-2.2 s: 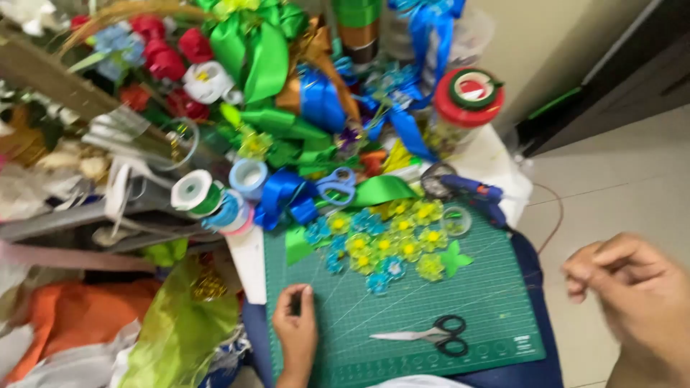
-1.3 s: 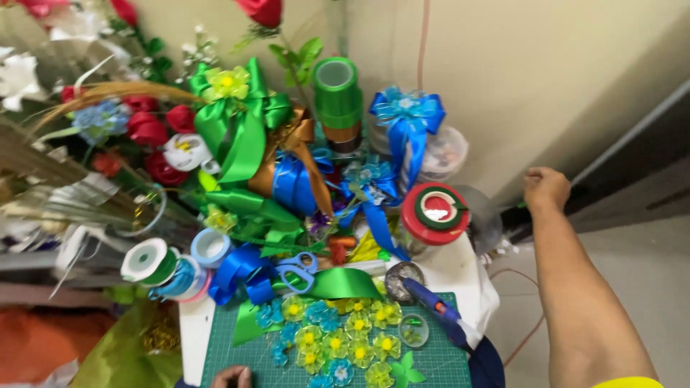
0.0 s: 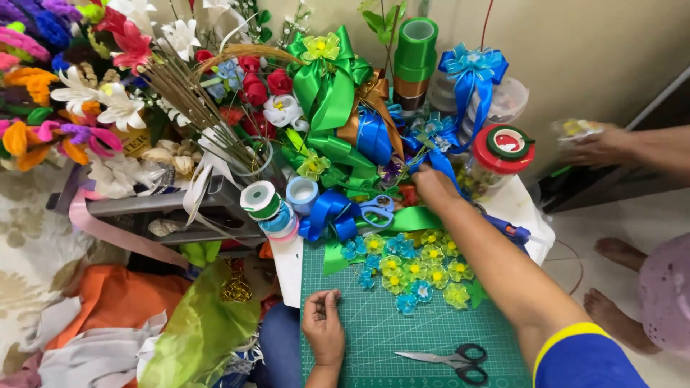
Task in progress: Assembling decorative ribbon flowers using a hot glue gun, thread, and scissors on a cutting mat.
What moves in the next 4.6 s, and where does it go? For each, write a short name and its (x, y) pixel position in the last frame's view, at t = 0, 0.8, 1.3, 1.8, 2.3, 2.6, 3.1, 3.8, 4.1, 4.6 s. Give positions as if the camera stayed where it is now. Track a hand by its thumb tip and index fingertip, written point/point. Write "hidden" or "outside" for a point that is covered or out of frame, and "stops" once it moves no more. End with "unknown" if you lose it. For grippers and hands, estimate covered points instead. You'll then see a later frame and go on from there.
orange thread spool: (410, 195) (435, 218) (436, 251) (463, 265) (480, 282) (455, 294) (449, 307) (448, 312) stops
small green ribbon scrap: hidden hidden (422, 252) (420, 196) hidden hidden hidden hidden hidden hidden
left hand: (330, 296)/(332, 293) (323, 288)/(325, 287) (414, 276)/(413, 278) (417, 195)/(417, 199) (417, 225)/(414, 229) (429, 305)/(427, 304) (439, 324)/(439, 324) (436, 333)/(438, 330) (436, 339)/(438, 338) (436, 340)/(436, 337)
right hand: (423, 192)/(420, 190) (435, 231)/(434, 216) (441, 262)/(434, 264) (466, 277)/(449, 272) (477, 299)/(478, 281) (453, 306)/(455, 285) (449, 318)/(451, 295) (450, 327)/(452, 304) (447, 323)/(442, 300) (450, 316)/(441, 300)

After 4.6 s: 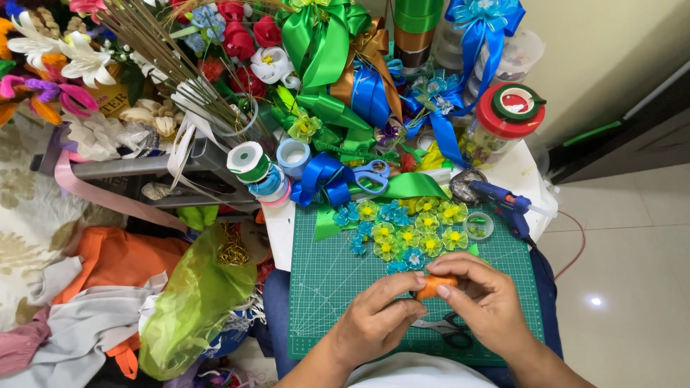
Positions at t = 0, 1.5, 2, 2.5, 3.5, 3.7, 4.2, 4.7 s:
orange thread spool: (434, 287) (408, 271) (407, 277) (354, 245) (347, 270) (345, 263) (377, 253) (388, 249)
silver needle threader: (515, 101) (515, 101) (515, 101) (515, 101) (515, 101) (513, 100) (475, 163) (405, 259)
left hand: (420, 311)/(421, 309) (395, 289)/(395, 289) (398, 290)/(398, 291) (343, 261)/(348, 263) (329, 284)/(334, 287) (330, 280)/(332, 281) (366, 272)/(368, 275) (383, 268)/(383, 271)
right hand: (438, 287)/(430, 271) (417, 288)/(399, 270) (443, 265)/(438, 263) (433, 289)/(430, 295) (515, 108)/(518, 105) (510, 104)/(516, 106) (478, 172)/(475, 154) (412, 269)/(418, 256)

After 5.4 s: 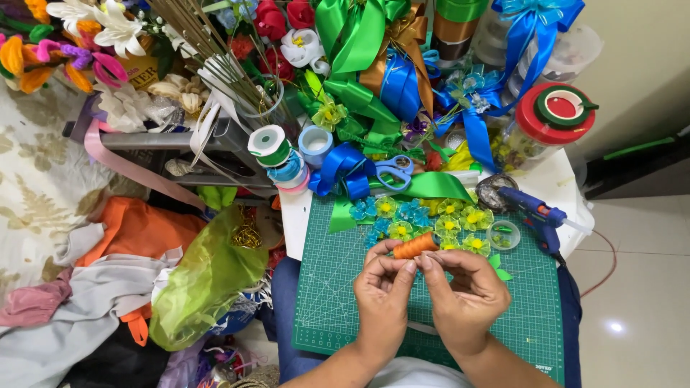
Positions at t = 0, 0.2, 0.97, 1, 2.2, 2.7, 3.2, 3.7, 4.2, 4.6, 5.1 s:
orange thread spool: (415, 247) (415, 247) (416, 247) (416, 247) (414, 247) (411, 245) (391, 262) (388, 256) (382, 254) stops
silver needle threader: hidden hidden hidden hidden hidden hidden (398, 284) (410, 287) (407, 289) (416, 279) (432, 260)
left hand: (414, 263)/(413, 271) (414, 264)/(413, 272) (415, 264)/(415, 272) (415, 264)/(415, 272) (415, 264)/(412, 272) (413, 264)/(408, 267) (389, 272)/(387, 274) (389, 268)/(385, 269) (375, 265)/(373, 265) (379, 270)/(377, 270) (401, 277)/(402, 265)
right hand: (424, 260)/(438, 255) (425, 260)/(437, 254) (424, 261)/(437, 256) (424, 261)/(437, 256) (423, 262)/(433, 258) (422, 267)/(436, 260) (412, 266)/(413, 260) (411, 295)/(411, 282) (410, 293)/(406, 283) (416, 290)/(413, 283) (422, 267)/(426, 253)

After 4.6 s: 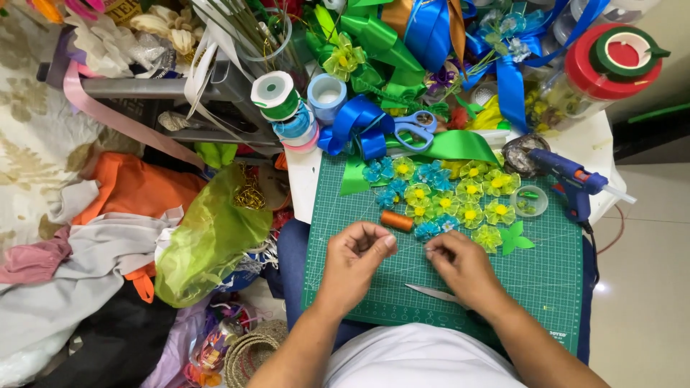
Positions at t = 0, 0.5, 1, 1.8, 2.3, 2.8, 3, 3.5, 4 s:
silver needle threader: (431, 247) (456, 230) (456, 234) (455, 239) (455, 239) (453, 239) (452, 239) hidden hidden
left hand: (396, 238)/(392, 238) (420, 247)/(420, 234) (431, 246)/(427, 242) (433, 245)/(429, 245) (435, 245)/(429, 246) (434, 246)/(428, 246) (434, 246)/(430, 245) (432, 246)/(428, 243) (426, 243)/(422, 239)
right hand: (429, 258)/(426, 250) (444, 237)/(449, 221) (446, 237)/(458, 230) (445, 242)/(456, 234) (443, 242)/(455, 235) (443, 243)/(453, 235) (443, 242)/(453, 235) (439, 240)/(447, 234) (431, 242)/(439, 235)

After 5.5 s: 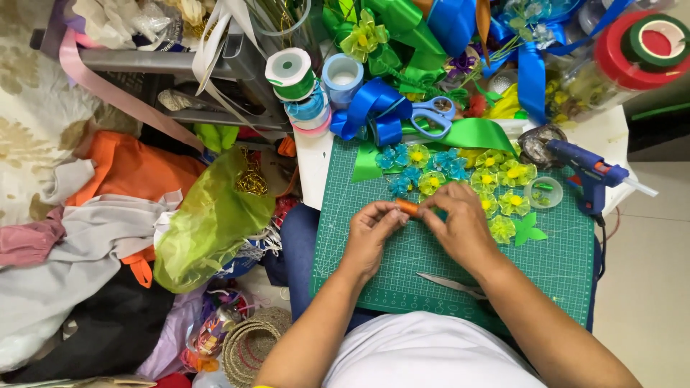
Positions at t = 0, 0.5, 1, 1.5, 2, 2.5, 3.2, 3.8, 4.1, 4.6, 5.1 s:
orange thread spool: (409, 208) (414, 205) (444, 177) (476, 189) (500, 178) (486, 246) (491, 238) (484, 272) (488, 264) (471, 269) (478, 268)
silver needle threader: hidden (381, 224) (397, 221) (364, 238) (361, 240) (377, 245) (383, 246) (384, 246) (384, 248) (388, 250) (390, 247)
left hand: (399, 210)/(400, 205) (378, 216)/(377, 212) (419, 215)/(416, 212) (387, 234)/(383, 236) (381, 238)/(380, 237) (401, 246)/(398, 244) (405, 248)/(404, 246) (409, 243)/(407, 243) (411, 246)/(406, 246) (413, 248)/(411, 250) (414, 245)/(412, 247)
right hand: (423, 212)/(421, 213) (415, 217)/(415, 202) (446, 194)/(441, 172) (480, 197)/(468, 180) (514, 179)/(495, 166) (460, 243)/(434, 199) (472, 205)/(467, 214) (438, 255)/(432, 244) (450, 235)/(449, 234) (437, 242)/(440, 237) (444, 246)/(436, 246)

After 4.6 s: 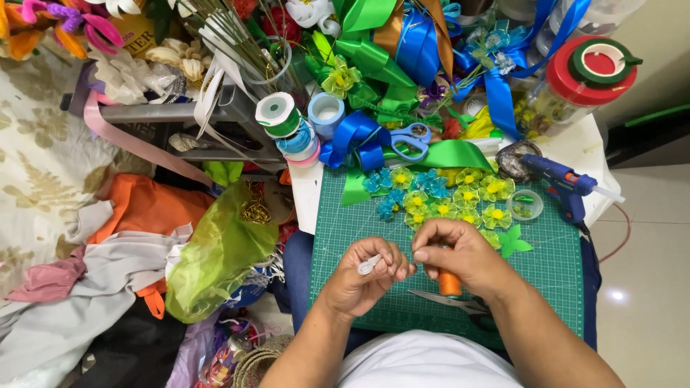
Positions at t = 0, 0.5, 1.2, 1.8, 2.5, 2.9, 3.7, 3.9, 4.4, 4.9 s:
orange thread spool: (450, 279) (453, 278) (475, 273) (460, 281) (452, 282) (452, 282) (451, 281) (450, 283) (452, 283) hidden
silver needle threader: (368, 265) (370, 262) (389, 263) (407, 263) stops
left hand: (390, 262)/(389, 263) (392, 259)/(391, 261) (400, 252)/(406, 250) (394, 247)/(404, 245) stops
right hand: (415, 255)/(417, 250) (419, 258)/(412, 258) (449, 242)/(446, 239) (439, 247)/(436, 243) (433, 248)/(430, 243) stops

